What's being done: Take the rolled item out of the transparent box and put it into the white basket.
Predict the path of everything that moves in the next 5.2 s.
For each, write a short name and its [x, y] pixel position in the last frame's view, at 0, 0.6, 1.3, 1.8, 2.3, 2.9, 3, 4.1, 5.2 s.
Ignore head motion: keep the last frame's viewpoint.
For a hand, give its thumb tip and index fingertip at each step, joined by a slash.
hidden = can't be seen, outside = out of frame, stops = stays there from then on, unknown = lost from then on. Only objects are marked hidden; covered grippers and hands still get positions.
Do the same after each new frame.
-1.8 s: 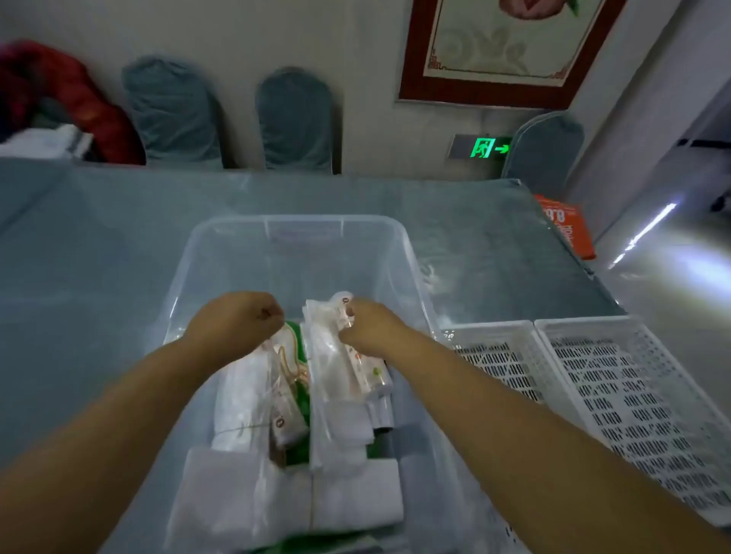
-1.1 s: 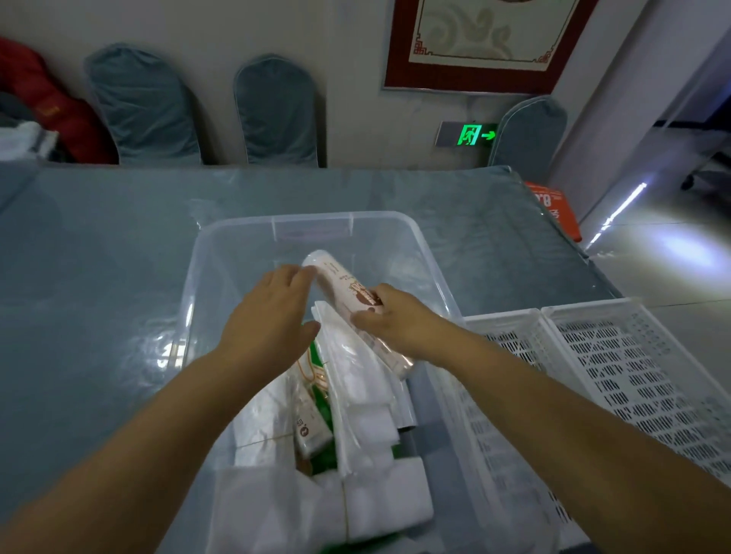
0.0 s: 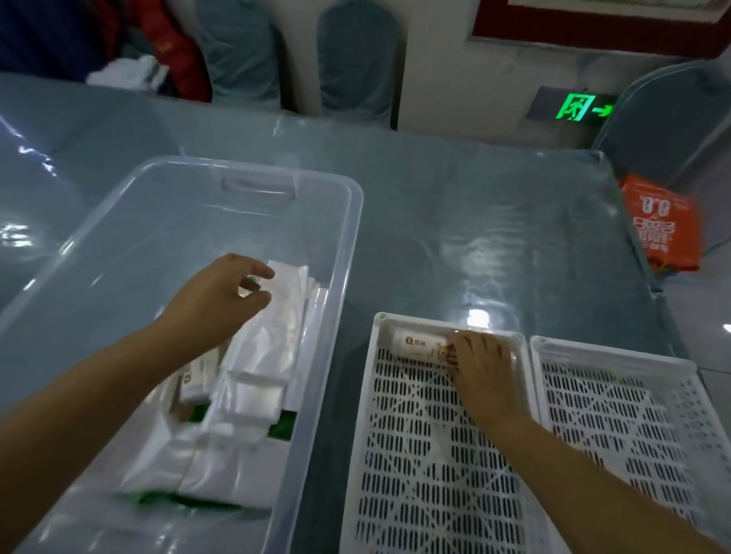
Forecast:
white roll with bear label: [448, 348] [488, 362] [488, 362] [488, 362] [488, 362] [488, 362] [488, 362] [496, 364] [338, 416]
loose folded white plastic bags: [270, 322] [272, 319] [260, 248] [377, 277] [631, 499] [594, 521] [595, 519] [614, 382] [600, 384]
left hand: [267, 292]/[275, 277] [257, 317]/[250, 316] [244, 262]/[250, 245] [371, 289]/[375, 259] [567, 383]/[578, 384] [538, 388]/[547, 391] [536, 388]/[545, 389] [531, 376]/[538, 380] [240, 287]/[251, 289]
right hand: [453, 378]/[453, 346] [398, 301]/[401, 273] [303, 253]/[300, 229] [377, 284]/[386, 271] [635, 497]/[641, 482] [593, 518]/[601, 499] [590, 516]/[605, 499] [641, 377]/[618, 371] [319, 277]/[308, 247]

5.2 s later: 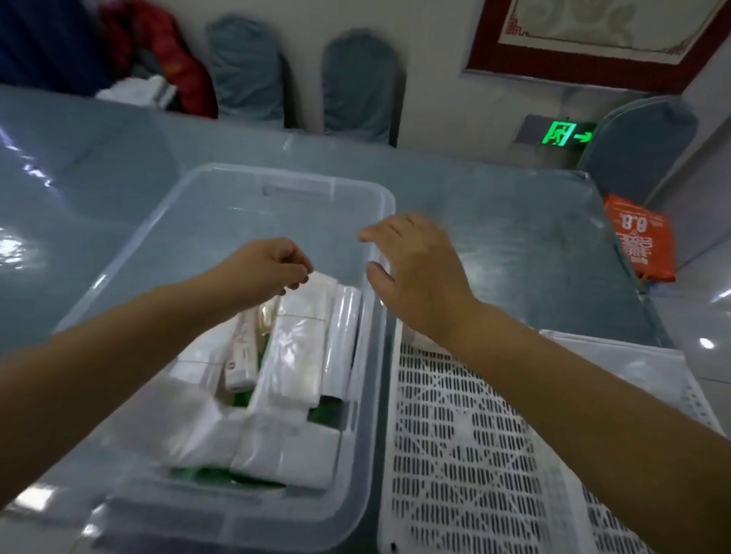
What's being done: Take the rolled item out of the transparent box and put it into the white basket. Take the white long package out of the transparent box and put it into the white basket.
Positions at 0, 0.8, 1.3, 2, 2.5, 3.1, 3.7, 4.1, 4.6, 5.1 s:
white roll with bear label: [242, 346] [242, 346] [242, 346] [235, 348] [272, 194] [531, 307] [474, 372] [480, 373] stops
small banded bundle of white bags: [299, 339] [287, 285] [301, 204] [337, 214] [445, 201] [720, 375] [679, 404] [657, 465] [617, 490] [482, 433]
left hand: [298, 274]/[310, 275] [283, 286]/[284, 278] [238, 315]/[246, 301] [217, 396]/[261, 352] [262, 173]/[229, 132] [517, 267]/[498, 264] [452, 366]/[417, 372] [457, 379]/[429, 375] [523, 406]/[502, 380] [521, 382]/[524, 381]
right hand: [377, 261]/[367, 237] [320, 243]/[326, 233] [314, 213]/[328, 216] [344, 221]/[359, 231] [451, 199]/[458, 193] [707, 359]/[704, 353] [657, 395]/[660, 391] [636, 455]/[635, 450] [615, 478]/[619, 450] [525, 374]/[514, 373]

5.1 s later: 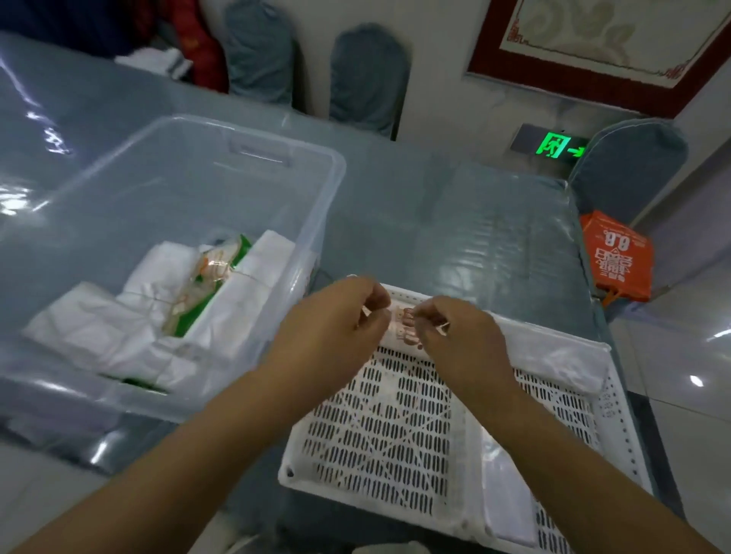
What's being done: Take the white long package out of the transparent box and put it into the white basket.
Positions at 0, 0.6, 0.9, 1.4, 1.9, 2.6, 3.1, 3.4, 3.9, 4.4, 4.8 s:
long banded bundle of white bags: [242, 291] [242, 291] [238, 294] [256, 291] [85, 142] [56, 133] [55, 132] [94, 107] [269, 111] [553, 343] [556, 426]
long banded bundle of white bags: [114, 337] [114, 337] [114, 337] [114, 337] [114, 337] [120, 343] [83, 264] [50, 77] [289, 101] [641, 393] [626, 460]
left hand: [390, 306]/[395, 307] [98, 219]/[109, 218] [114, 241]/[126, 244] [111, 244]/[118, 249] [73, 140]/[104, 156] [55, 126]/[44, 112] [58, 129]/[50, 116] [95, 88]/[93, 73] outside/[294, 11] [616, 323]/[600, 325] [575, 428]/[588, 420]
right hand: [417, 317]/[408, 316] [184, 261]/[193, 261] [192, 291]/[232, 268] [233, 275]/[250, 267] [137, 214]/[131, 184] [123, 363]/[142, 339] [118, 294]/[124, 276] [121, 121]/[123, 104] [305, 50]/[358, 44] [617, 363]/[619, 346] [594, 438]/[611, 428]

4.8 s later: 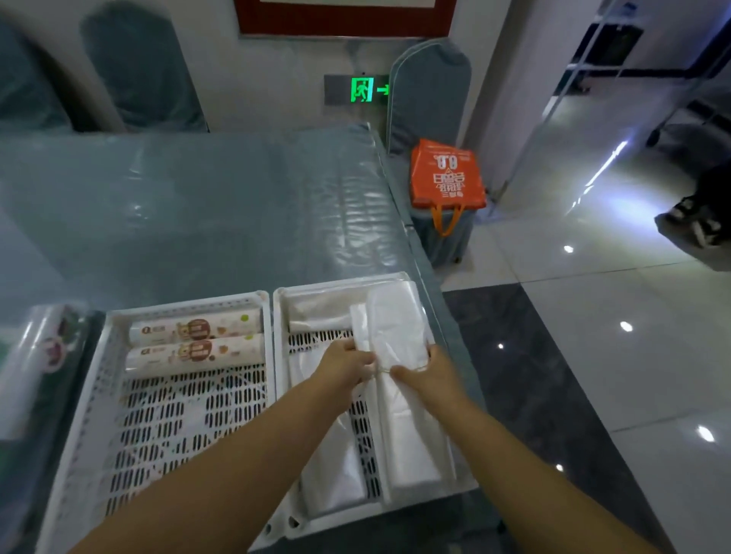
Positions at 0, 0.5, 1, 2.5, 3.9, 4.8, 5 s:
loose folded white plastic bags: [331, 311] [331, 311] [353, 306] [303, 271] [343, 337] [449, 343] [457, 343]
small banded bundle of white bags: [328, 440] [328, 440] [328, 440] [328, 440] [328, 440] [355, 427] [374, 422]
long banded bundle of white bags: [368, 371] [365, 368] [405, 351] [359, 379] hidden hidden hidden
long banded bundle of white bags: [405, 383] [400, 378] [440, 345] [391, 371] [385, 366] stops
left hand: [372, 368]/[381, 356] [361, 362]/[360, 346] [350, 316]/[351, 310] [307, 282]/[294, 260] [343, 306]/[339, 310] [357, 398]/[372, 402] [370, 400]/[395, 384]
right hand: [389, 370]/[409, 351] [386, 367]/[406, 345] [430, 341]/[448, 330] [384, 370]/[400, 354] [346, 323]/[346, 314] [458, 324]/[466, 319] [465, 324]/[474, 320]

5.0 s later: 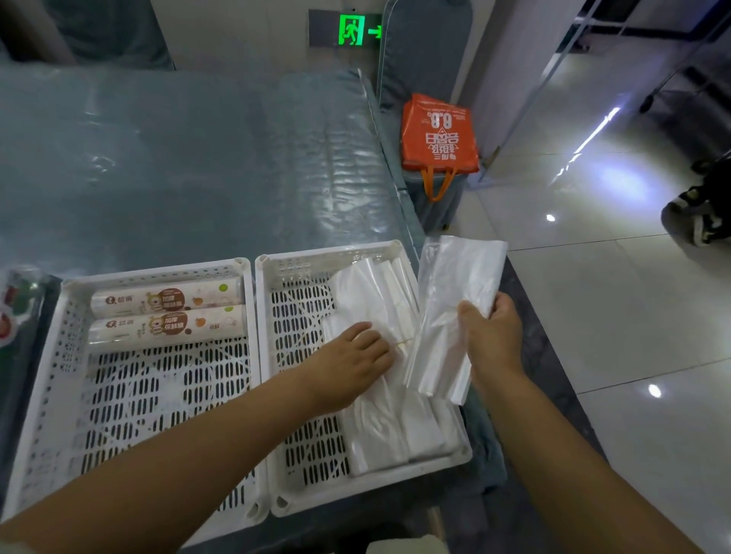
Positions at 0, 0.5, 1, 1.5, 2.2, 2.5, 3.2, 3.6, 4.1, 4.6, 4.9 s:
loose folded white plastic bags: [455, 320] [466, 320] [355, 375] [315, 396] [314, 413] [314, 413] [314, 413] [314, 413] [314, 413] [314, 413] [320, 404]
glossy banded bundle of white bags: hidden hidden hidden hidden outside outside outside outside outside [382, 320] [422, 347]
left hand: [361, 377]/[387, 360] [376, 385]/[420, 381] [305, 365]/[313, 337] [301, 404]/[309, 374] outside outside outside outside outside [277, 379]/[295, 349] [315, 405]/[366, 391]
right hand: [464, 300]/[474, 295] [474, 302]/[482, 297] [367, 350]/[369, 335] [321, 389]/[323, 362] outside outside outside outside outside [384, 309]/[390, 296] [421, 339]/[431, 325]

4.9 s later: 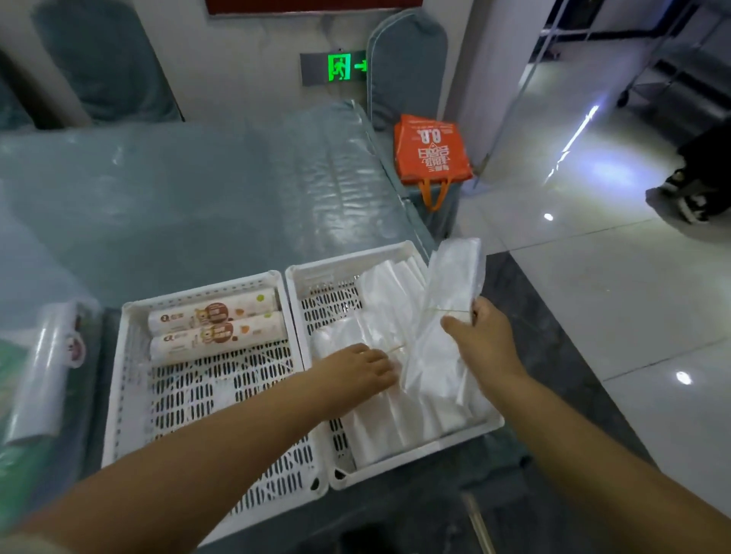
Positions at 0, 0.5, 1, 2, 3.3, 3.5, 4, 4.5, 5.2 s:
loose folded white plastic bags: [360, 388] [351, 387] [355, 388] [346, 383] hidden hidden hidden hidden hidden
glossy banded bundle of white bags: [445, 320] [418, 340] [434, 337] [378, 376] [377, 364] [379, 363] [380, 365] [375, 362] hidden
left hand: [356, 389]/[399, 371] [346, 386]/[383, 375] [356, 392]/[371, 383] [342, 395]/[356, 394] [435, 412]/[445, 354] [438, 413]/[450, 359] [443, 420]/[458, 369] [402, 403]/[410, 353] outside
right hand: [444, 314]/[451, 301] [416, 340]/[425, 342] [433, 337]/[436, 332] [369, 382]/[377, 368] [444, 347]/[441, 342] [463, 360]/[467, 359] [462, 369]/[458, 363] [397, 329]/[399, 331] outside

